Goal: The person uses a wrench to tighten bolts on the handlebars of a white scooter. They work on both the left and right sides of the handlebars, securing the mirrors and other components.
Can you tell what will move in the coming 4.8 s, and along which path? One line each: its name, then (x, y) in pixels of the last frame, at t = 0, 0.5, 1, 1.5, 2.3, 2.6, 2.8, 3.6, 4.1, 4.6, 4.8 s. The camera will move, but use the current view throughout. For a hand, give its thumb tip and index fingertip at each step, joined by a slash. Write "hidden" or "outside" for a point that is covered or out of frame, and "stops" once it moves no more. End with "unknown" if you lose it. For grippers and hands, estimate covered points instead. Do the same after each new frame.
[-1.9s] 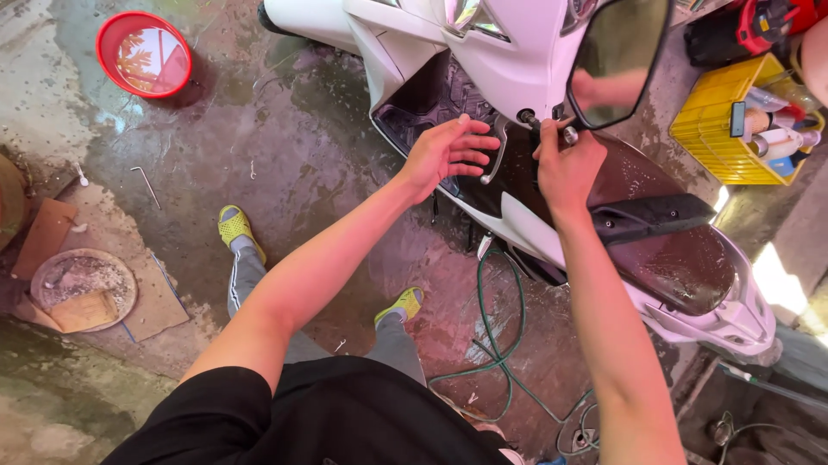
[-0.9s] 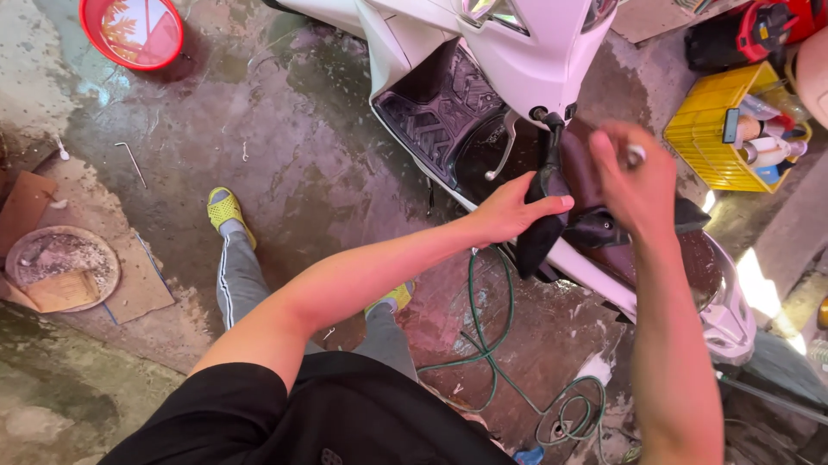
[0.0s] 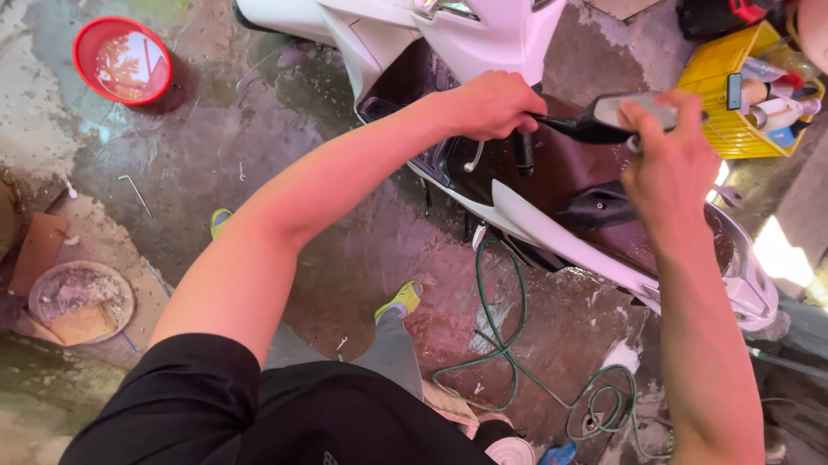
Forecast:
black rearview mirror: (621, 116) (646, 86) (655, 84) (546, 33) (509, 203) (539, 205) (561, 181) (662, 69) (530, 33) (478, 203) (527, 208)
silver combination wrench: (635, 143) (707, 81) (634, 170) hidden hidden (574, 173) (579, 158) (548, 162) (566, 90) (558, 153) (605, 178)
left hand: (530, 125)/(521, 124) (540, 120)/(547, 117) (536, 123)/(537, 127) (540, 115)/(540, 111) (528, 112)/(538, 123) (536, 110)/(543, 114) (523, 112)/(538, 111) (519, 97)/(529, 108) (518, 109)/(519, 110) (512, 212)/(488, 174) (552, 223)/(521, 187)
right hand: (655, 140)/(636, 102) (659, 82)/(753, 57) (667, 80)/(663, 97) outside/(578, 0) (526, 192)/(543, 181) (529, 129)/(544, 140) (528, 131)/(546, 136) (537, 139)/(553, 146) (537, 90)/(547, 75) (522, 145)/(496, 141) (577, 168)/(580, 149)

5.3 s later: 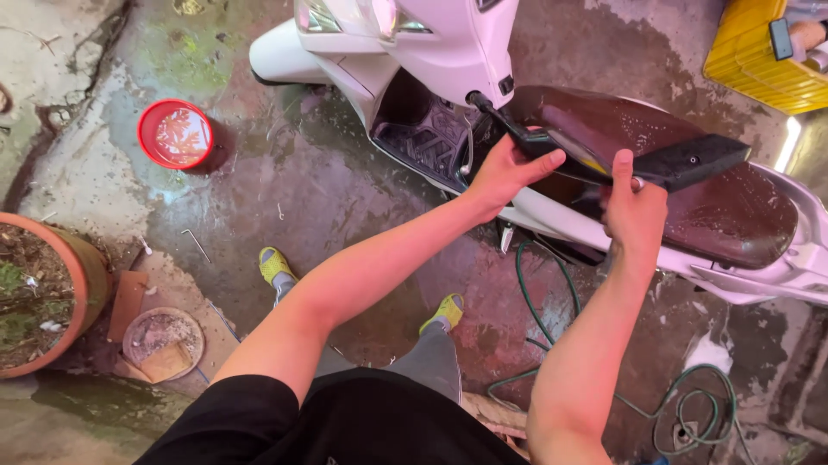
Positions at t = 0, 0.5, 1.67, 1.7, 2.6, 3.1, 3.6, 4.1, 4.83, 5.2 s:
black rearview mirror: (569, 158) hidden (594, 63) (599, 35) (501, 228) (505, 234) (509, 239) (516, 221) (518, 202) (492, 189)
silver combination wrench: (635, 186) hidden (586, 122) (584, 94) (554, 235) (617, 374) (578, 308) (519, 243) (545, 235) (634, 171)
left hand: (558, 150)/(545, 126) (301, 55)/(317, 69) (381, 19)/(391, 37) (390, 13)/(402, 35) (502, 221)/(536, 220) (534, 47)/(511, 30) (498, 272)/(479, 244) (509, 225)/(538, 192) (494, 110)/(464, 85) (464, 96)/(475, 113)
right hand: (614, 150)/(609, 187) (368, 95)/(381, 84) (562, 109)/(564, 106) (560, 85)/(562, 75) (545, 230)/(556, 219) (599, 352)/(601, 351) (578, 310)/(566, 302) (475, 244)/(522, 211) (512, 229)/(534, 204) (680, 149)/(635, 166)

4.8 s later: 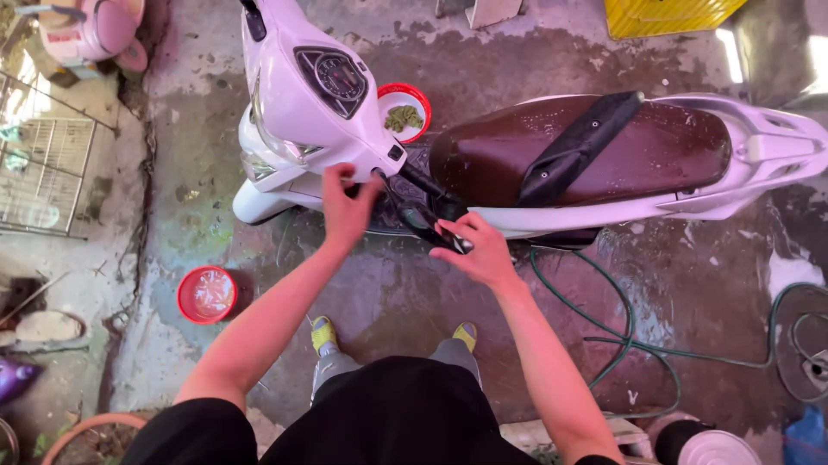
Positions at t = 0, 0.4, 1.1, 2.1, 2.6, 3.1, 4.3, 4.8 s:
silver combination wrench: (461, 243) (482, 171) (431, 143) (421, 153) (418, 150) (475, 118) (687, 159) (591, 207)
long black exhaust cover: (581, 147) (581, 147) (581, 147) (581, 147) (581, 147) (581, 147) (587, 149) (534, 216)
left hand: (378, 176)/(352, 169) (372, 171)/(385, 178) (376, 168)/(387, 179) (389, 170)/(406, 179) (382, 172)/(403, 185) (425, 155)/(411, 148) (627, 178)/(576, 148) (567, 256)/(515, 228)
right hand: (434, 250)/(440, 225) (498, 144)/(485, 167) (446, 129)/(441, 135) (439, 140)/(431, 144) (437, 134)/(429, 139) (499, 126)/(490, 124) (688, 175)/(674, 175) (568, 206)/(568, 212)

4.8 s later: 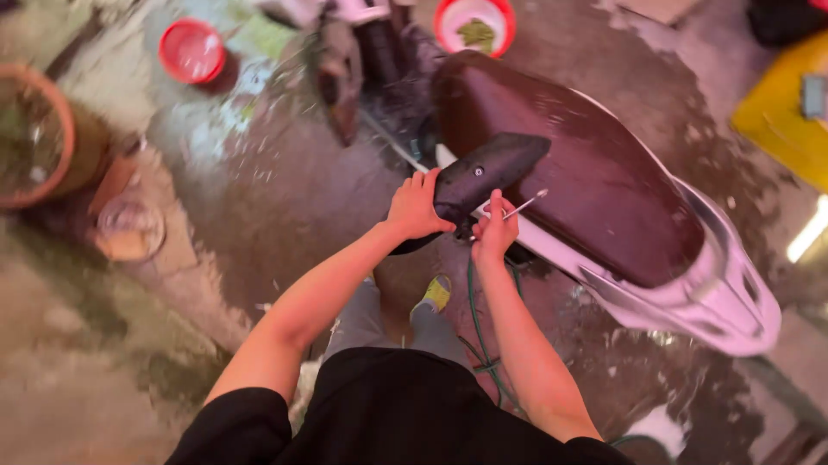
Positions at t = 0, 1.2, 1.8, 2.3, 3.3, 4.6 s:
silver combination wrench: (515, 211) (218, 116) (243, 150) (237, 142) stops
long black exhaust cover: (472, 185) (122, 58) (152, 83) (142, 75) outside outside
L-shaped hex key: (184, 150) (184, 150) (184, 150) (183, 160) hidden outside
left hand: (454, 231)/(436, 172) (148, 98)/(120, 70) (169, 100)/(148, 79) (162, 103)/(139, 79) outside outside
right hand: (497, 193)/(494, 200) (214, 104)/(215, 106) (242, 145)/(244, 144) (184, 149)/(190, 145) (206, 2)/(203, 1) outside

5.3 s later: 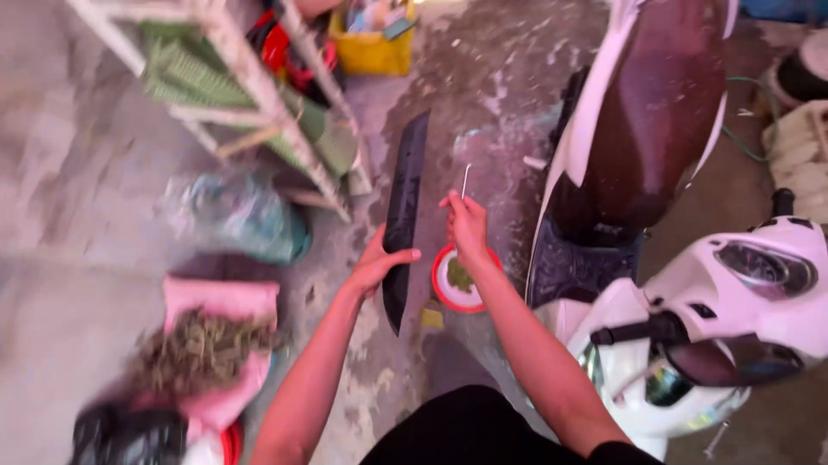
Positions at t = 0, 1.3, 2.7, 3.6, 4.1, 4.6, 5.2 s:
long black exhaust cover: (404, 217) (519, 218) outside outside outside outside outside
L-shaped hex key: (466, 182) (506, 241) outside outside outside outside outside
left hand: (424, 258)/(402, 225) (468, 265)/(508, 244) outside outside outside outside outside
right hand: (452, 194)/(442, 209) (489, 244)/(487, 247) outside outside outside (658, 464)/outside outside

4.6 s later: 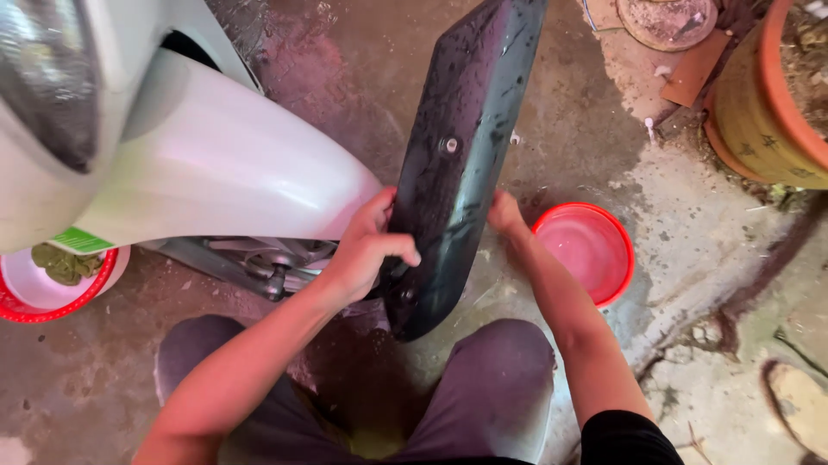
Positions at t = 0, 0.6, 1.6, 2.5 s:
L-shaped hex key: (493, 214) (529, 74) hidden hidden
right hand: (479, 205)/(482, 208) (521, 24)/(520, 22) unknown

